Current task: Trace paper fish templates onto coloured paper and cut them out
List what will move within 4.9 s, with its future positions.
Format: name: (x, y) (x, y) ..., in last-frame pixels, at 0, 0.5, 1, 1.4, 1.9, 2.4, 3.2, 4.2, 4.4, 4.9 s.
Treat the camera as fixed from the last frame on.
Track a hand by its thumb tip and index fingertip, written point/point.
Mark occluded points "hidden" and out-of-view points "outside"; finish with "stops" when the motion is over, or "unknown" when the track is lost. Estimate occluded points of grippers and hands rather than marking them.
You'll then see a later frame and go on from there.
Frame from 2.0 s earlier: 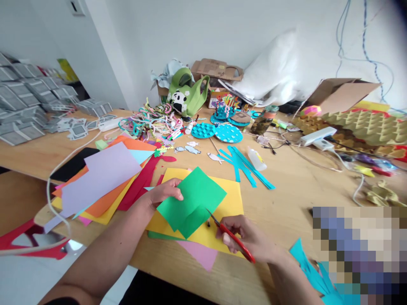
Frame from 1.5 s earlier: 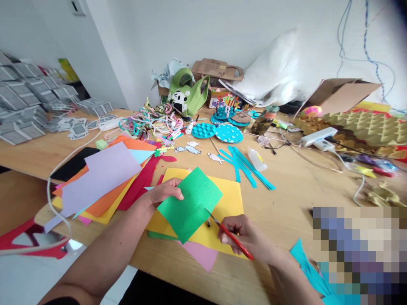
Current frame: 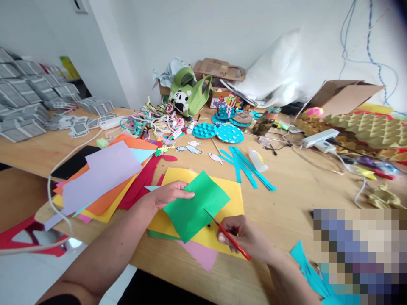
large green paper sheet: (196, 204) (197, 205) (198, 203) (198, 204) (195, 197) (193, 187) (190, 182) (189, 181) (189, 179) (189, 177)
red-handled scissors: (226, 233) (226, 234) (226, 234) (226, 234) (227, 231) (221, 205) (215, 138) (222, 151) (221, 153) (220, 148)
small green paper rectangle: hidden hidden hidden hidden (200, 216) (202, 200) (209, 144) (216, 168) stops
left hand: (197, 196)/(200, 200) (197, 197)/(200, 201) (197, 196)/(201, 198) (199, 198)/(201, 201) (197, 191)/(199, 192) (193, 181)/(197, 181) (189, 175)/(194, 175) (189, 174)/(192, 176) (188, 174)/(192, 176) (186, 173)/(184, 172)
right hand: (214, 237)/(226, 244) (213, 239)/(225, 245) (214, 235)/(225, 244) (213, 237)/(225, 244) (215, 234)/(226, 240) (205, 206)/(213, 203) (217, 143)/(216, 143) (223, 157)/(222, 158) (221, 159)/(222, 160) (213, 146)/(215, 151)

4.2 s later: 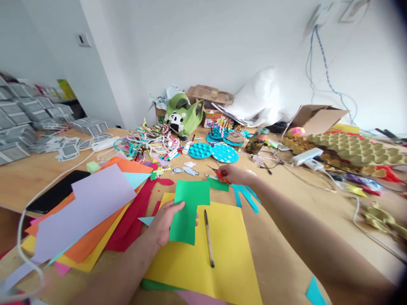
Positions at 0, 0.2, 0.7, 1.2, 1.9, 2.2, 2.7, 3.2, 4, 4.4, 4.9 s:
large green paper sheet: (188, 209) (189, 210) (185, 209) (188, 229) (181, 216) (182, 211) (215, 273) (234, 239) (230, 243) (226, 246) (225, 266)
red-handled scissors: (220, 175) (219, 177) (219, 173) (219, 202) (241, 232) (270, 241) (293, 275) stops
left hand: (187, 202)/(191, 204) (187, 202)/(191, 203) (185, 200)/(183, 199) (193, 206)/(194, 205) (181, 199)/(179, 198) (179, 198)/(176, 198) (206, 227)/(198, 234) (206, 242)/(209, 237) (204, 241)/(208, 239) (203, 240)/(207, 238) (196, 223)/(195, 230)
right hand: (221, 179)/(220, 180) (220, 181)/(220, 182) (211, 169)/(213, 173) (205, 201)/(215, 199) (235, 227)/(243, 235) (278, 240)/(277, 247) (224, 237)/(222, 231) (241, 221)/(245, 219) (236, 225)/(242, 207) (232, 227)/(238, 210) (208, 235)/(213, 244)

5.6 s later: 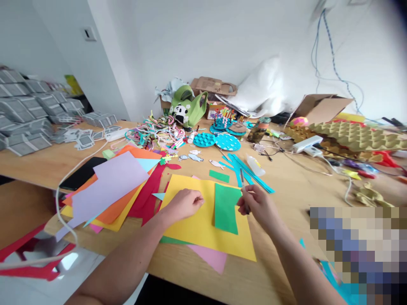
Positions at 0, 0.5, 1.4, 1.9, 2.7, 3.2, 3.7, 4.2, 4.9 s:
large green paper sheet: (227, 207) (231, 208) (237, 210) (238, 210) (204, 188) (194, 187) (196, 188) (197, 190) (224, 207)
pen: (243, 185) (245, 196) (248, 197) (263, 192) (272, 189) (268, 184) (264, 182) (265, 182) (271, 183)
left hand: (202, 202)/(203, 207) (216, 194)/(213, 185) (220, 192)/(217, 189) (230, 204)/(228, 201) (188, 184)/(193, 186) (185, 182)/(187, 184) (188, 188)/(191, 189) (187, 190)/(190, 190) (209, 209)/(214, 206)
right hand: (240, 190)/(244, 193) (241, 193)/(242, 198) (242, 194)/(243, 200) (256, 192)/(254, 195) (264, 193)/(263, 193) (262, 192)/(261, 194) stops

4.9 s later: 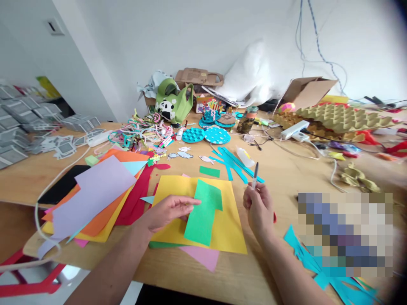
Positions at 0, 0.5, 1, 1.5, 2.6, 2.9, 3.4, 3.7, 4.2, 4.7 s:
large green paper sheet: (204, 211) (219, 199) (262, 200) (266, 201) (271, 193) stops
pen: (254, 178) (248, 183) (281, 182) (277, 181) (244, 182) (244, 182) (243, 166) (217, 169) (214, 171) (188, 153)
yellow paper sheet: (196, 215) (196, 215) (196, 215) (196, 215) (191, 212) (190, 217) (188, 220) stops
left hand: (195, 209)/(202, 205) (203, 218)/(210, 202) (205, 246)/(210, 219) (199, 250)/(207, 222) (185, 240)/(198, 235) (188, 249)/(197, 240) (209, 232)/(210, 216) (207, 227)/(208, 217) stops
right hand: (247, 186)/(250, 188) (236, 189)/(245, 200) (277, 191)/(283, 200) (278, 190)/(281, 196) (237, 186)/(242, 198) (237, 187)/(238, 194) (236, 172)/(231, 174) (218, 174)/(217, 176) (213, 176)/(212, 183) (187, 156)/(188, 156)

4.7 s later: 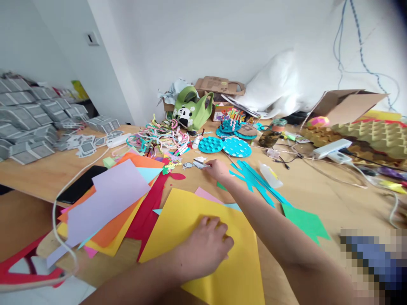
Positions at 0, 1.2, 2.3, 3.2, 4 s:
pen: (205, 164) (195, 158) (244, 196) (271, 210) (277, 211)
white paper fish template: (200, 159) (199, 159) (238, 210) (240, 218) (247, 218)
left hand: (229, 256)/(225, 243) (229, 254)/(227, 241) (229, 254)/(227, 242) (236, 253)/(239, 228) (247, 255)/(247, 228)
right hand: (204, 168)/(204, 167) (197, 160)/(199, 157) (241, 207)/(246, 206) (266, 210)/(258, 211) (272, 212)/(264, 215)

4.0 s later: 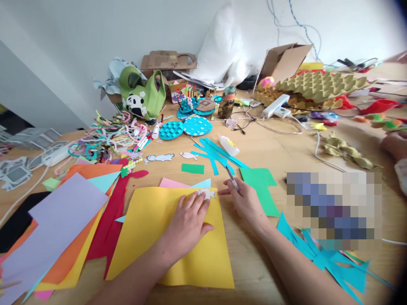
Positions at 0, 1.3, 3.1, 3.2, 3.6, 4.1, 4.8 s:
pen: (232, 178) (207, 196) hidden hidden (217, 190) (203, 205) (226, 182)
white paper fish template: (207, 194) (207, 195) hidden hidden (214, 188) (203, 203) (208, 195)
left hand: (213, 226)/(211, 202) (163, 198)/(169, 184) (152, 285)/(168, 279) (158, 286)/(167, 279) (190, 239)/(192, 214) (192, 231)/(194, 207) (193, 233)/(192, 208)
right hand: (227, 181)/(224, 185) (216, 198)/(207, 190) unknown

